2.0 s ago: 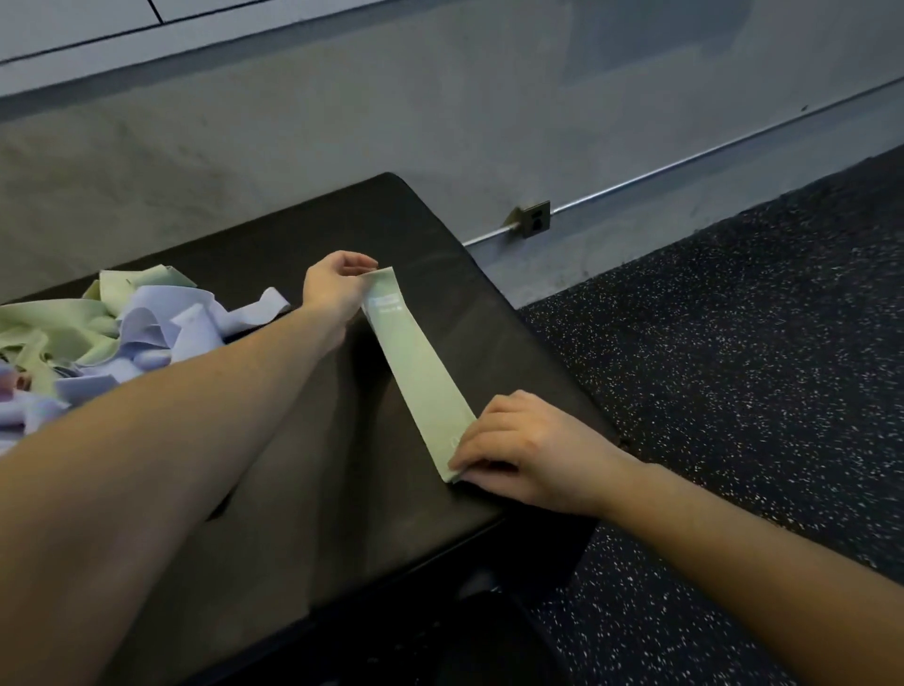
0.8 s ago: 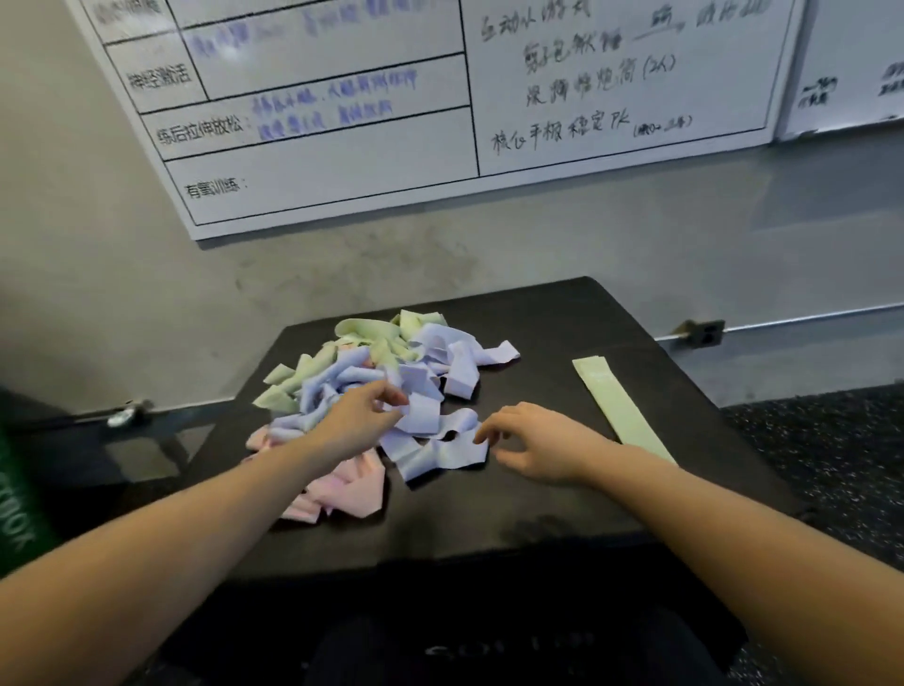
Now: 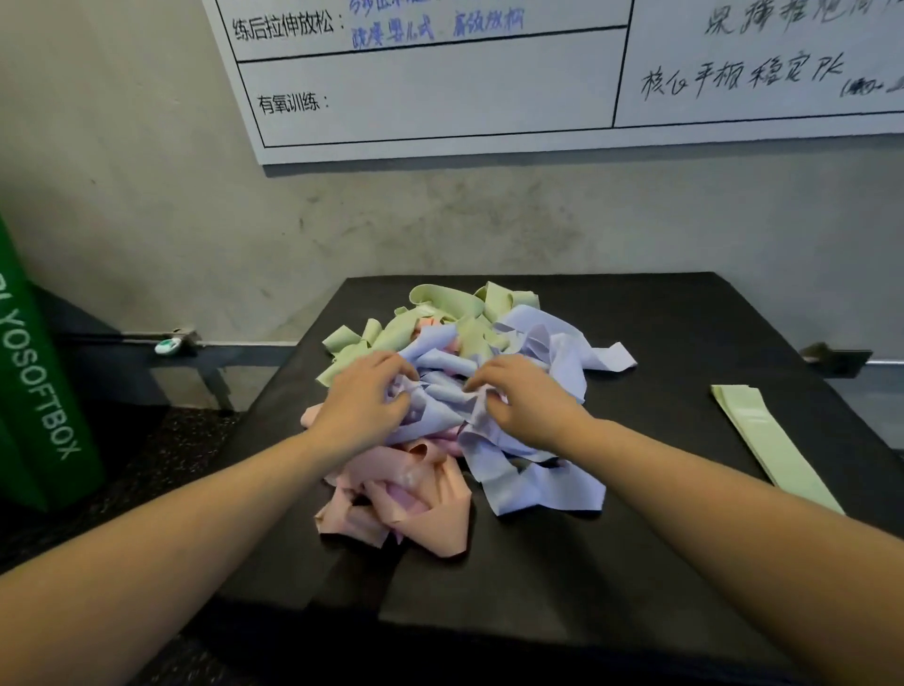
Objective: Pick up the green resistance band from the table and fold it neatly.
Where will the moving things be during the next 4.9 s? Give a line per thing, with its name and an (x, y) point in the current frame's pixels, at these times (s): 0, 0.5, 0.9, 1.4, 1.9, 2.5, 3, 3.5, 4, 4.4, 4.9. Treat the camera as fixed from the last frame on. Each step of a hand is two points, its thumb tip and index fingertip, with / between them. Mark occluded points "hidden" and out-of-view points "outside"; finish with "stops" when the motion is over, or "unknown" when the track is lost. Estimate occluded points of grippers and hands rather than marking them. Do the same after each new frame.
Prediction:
green resistance band: (480, 339) (469, 346) (491, 344) (546, 305) (711, 406) (721, 583) (703, 665) outside (817, 625) (800, 561) (804, 475)
left hand: (408, 394)/(415, 385) (454, 378)/(463, 360) (456, 370)/(461, 358) (488, 377)/(492, 348) (647, 371)/(603, 331) (784, 411)/(774, 418) (803, 437)/(834, 450) outside/(865, 472) (789, 457)/(808, 440) (727, 396)/(805, 400) (725, 317)/(722, 316)
right hand: (495, 394)/(469, 394) (470, 361)/(465, 328) (507, 329)/(498, 328) (598, 270)/(590, 265) (741, 317)/(709, 305) outside/(869, 481) (872, 551)/outside outside outside/(863, 575) (859, 588)/(839, 615) outside

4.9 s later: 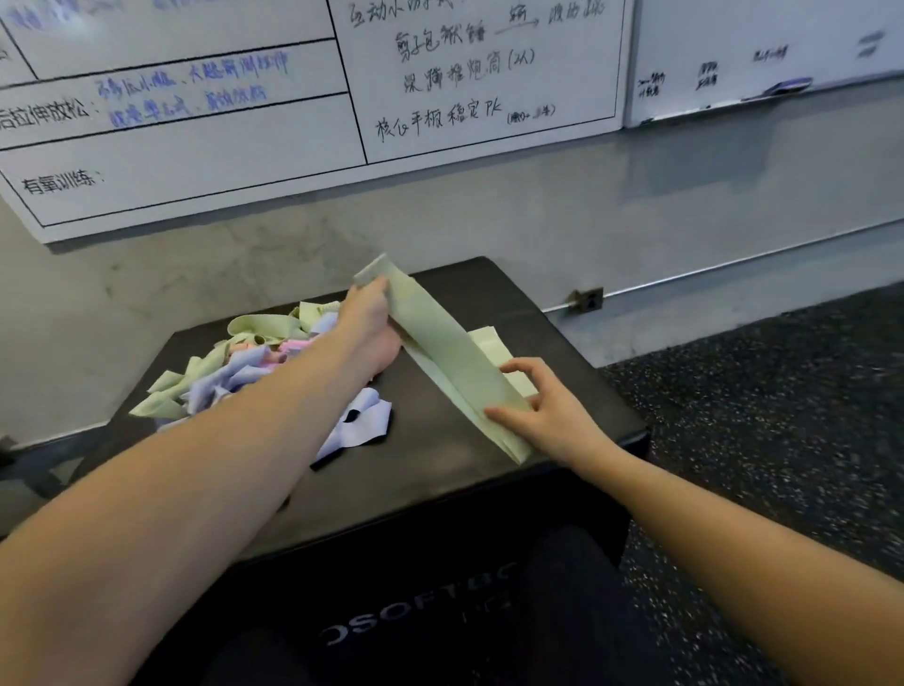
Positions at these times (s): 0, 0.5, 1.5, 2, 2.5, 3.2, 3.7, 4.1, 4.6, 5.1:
green resistance band: (445, 356) (507, 337) (523, 421) stops
green resistance band: (162, 402) (162, 402) (162, 402) (162, 402) (180, 381) (157, 349) (266, 314) (327, 346) (337, 375) (336, 405)
left hand: (386, 279)/(396, 279) (451, 295)/(452, 298) (458, 319)/(456, 318) (320, 363)/(326, 363) (177, 382)/(171, 377) (129, 330)/(140, 324) (231, 303)/(234, 293) (285, 324)/(297, 319) (259, 360)/(275, 371) (294, 407)/(294, 410)
right hand: (485, 410)/(500, 375) (561, 410)/(545, 391) (530, 394)/(529, 395) (404, 372)/(392, 369) (285, 383)/(274, 385) (277, 370)/(263, 375) (304, 328)/(304, 281) (358, 346)/(361, 334) (383, 370)/(337, 354) (397, 377)/(377, 349)

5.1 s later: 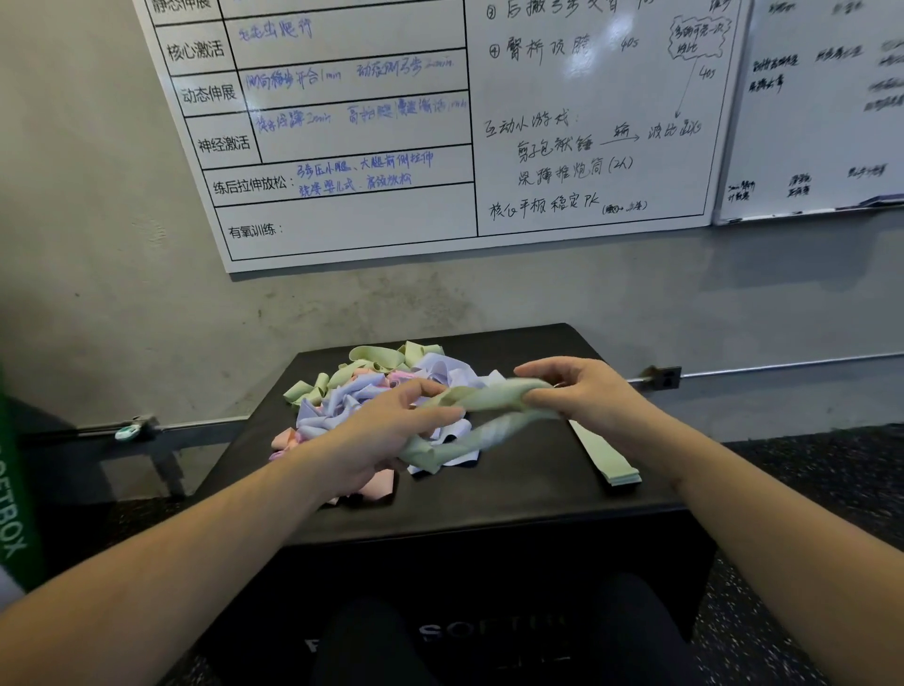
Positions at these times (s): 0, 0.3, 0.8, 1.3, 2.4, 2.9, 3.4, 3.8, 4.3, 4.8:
green resistance band: (480, 413) (509, 439) (496, 411) (504, 450) (523, 456) (516, 456) (555, 463) (567, 459) (499, 419) (495, 441)
left hand: (461, 406)/(460, 408) (471, 403)/(460, 435) (434, 385)/(436, 395) (472, 447)/(476, 423) (491, 376)/(491, 377) (478, 364)/(469, 373) (495, 378)/(483, 400) (524, 392)/(538, 393) (459, 346)/(469, 354) (454, 350)/(466, 361)
right hand: (527, 399)/(514, 378) (527, 382)/(568, 407) (537, 424)/(537, 376) (564, 415)/(544, 415) (547, 442)/(536, 419) (512, 458)/(506, 405) (546, 395)/(545, 395) (545, 381)/(539, 384) (514, 450)/(517, 440) (488, 444)/(499, 435)

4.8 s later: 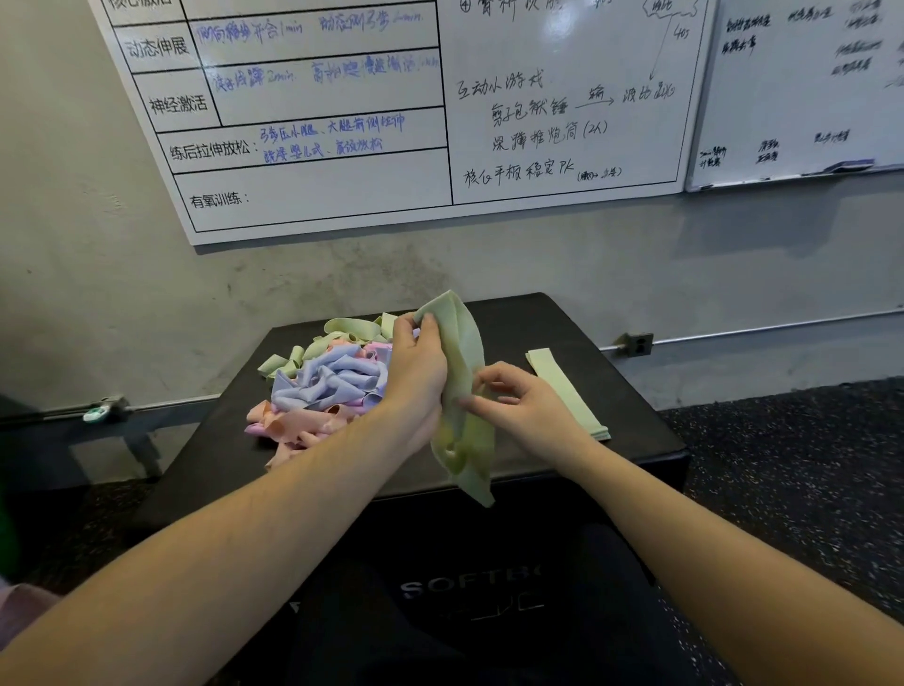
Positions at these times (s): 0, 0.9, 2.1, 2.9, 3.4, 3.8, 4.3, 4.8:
green resistance band: (463, 396) (468, 387) (478, 403) (471, 398) (478, 381) (495, 376) (535, 368) (551, 387)
left hand: (424, 311)/(436, 322) (436, 350)/(432, 344) (437, 359)/(444, 350) (409, 345)/(410, 345) (427, 346)/(432, 336) (460, 344)/(457, 328) (519, 323)/(516, 325) (532, 331)/(528, 326)
right hand: (459, 402)/(469, 393) (482, 414)/(500, 412) (500, 424)/(504, 401) (512, 424)/(510, 405) (551, 424)/(530, 406) (583, 414)/(559, 390) (604, 401)/(592, 401) (600, 408)/(597, 411)

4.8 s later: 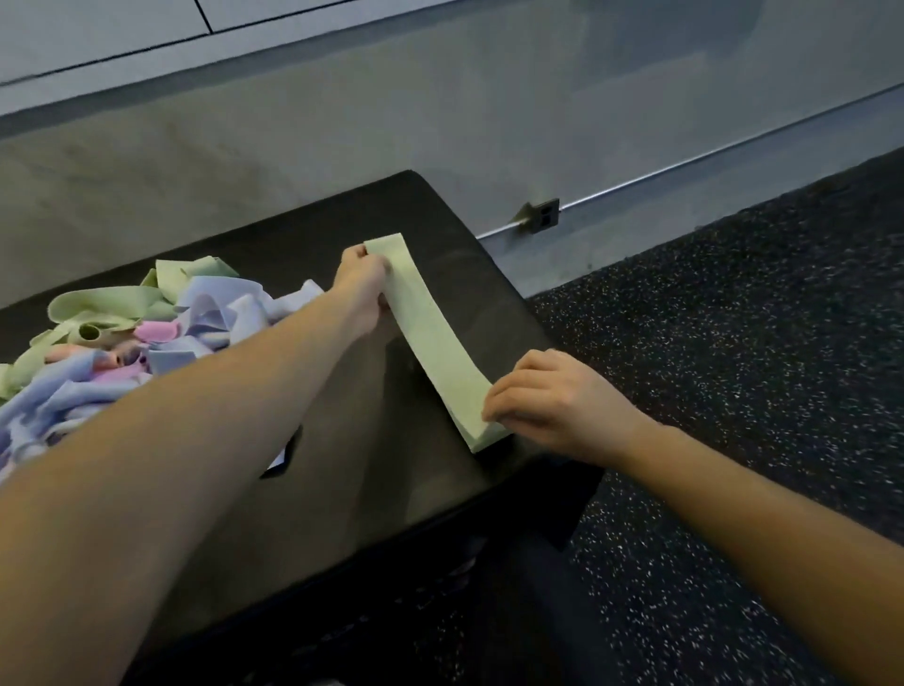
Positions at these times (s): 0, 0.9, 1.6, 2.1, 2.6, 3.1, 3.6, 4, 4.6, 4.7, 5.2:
green resistance band: (431, 339) (444, 368) (432, 303) stops
green resistance band: hidden hidden (39, 357) (39, 357) (39, 357) (39, 357) (57, 407) (66, 379) (59, 343) (61, 332) (106, 375)
left hand: (381, 268)/(376, 256) (400, 288)/(400, 275) (213, 377)/(224, 378) (47, 460)/(67, 433) (14, 417)/(15, 392) (74, 423)/(103, 398) (52, 443)/(72, 419) (47, 444)/(62, 419) (52, 441)/(72, 414) (49, 440)/(71, 414) (59, 436)/(80, 415)
right hand: (493, 410)/(491, 412) (485, 439)/(484, 424) (319, 411)/(315, 408) (199, 414)/(178, 413) (130, 399)/(115, 404) (61, 354)/(35, 359) (41, 413)/(44, 406) (53, 393)/(63, 388) (69, 314)/(77, 328) (55, 296)/(72, 312) (126, 376)/(138, 375)

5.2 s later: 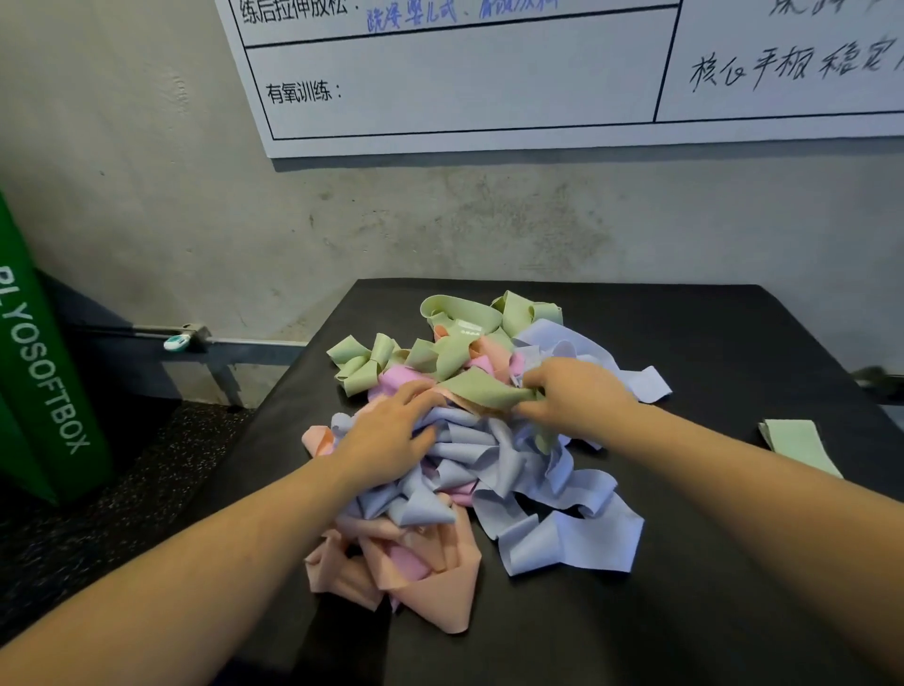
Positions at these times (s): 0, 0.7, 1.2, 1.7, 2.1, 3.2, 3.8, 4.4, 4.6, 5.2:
green resistance band: (487, 389) (635, 417) (761, 585) (801, 679) outside outside (903, 618) outside outside (867, 546)
left hand: (439, 427)/(446, 411) (536, 403)/(524, 342) (647, 463)/(730, 474) (664, 558)/(771, 569) outside outside (813, 473)/outside (816, 415)/(806, 410) (858, 426)/(867, 416) (810, 426)/(817, 403)
right hand: (517, 402)/(535, 409) (623, 400)/(603, 352) (789, 601)/(777, 466) outside outside unknown

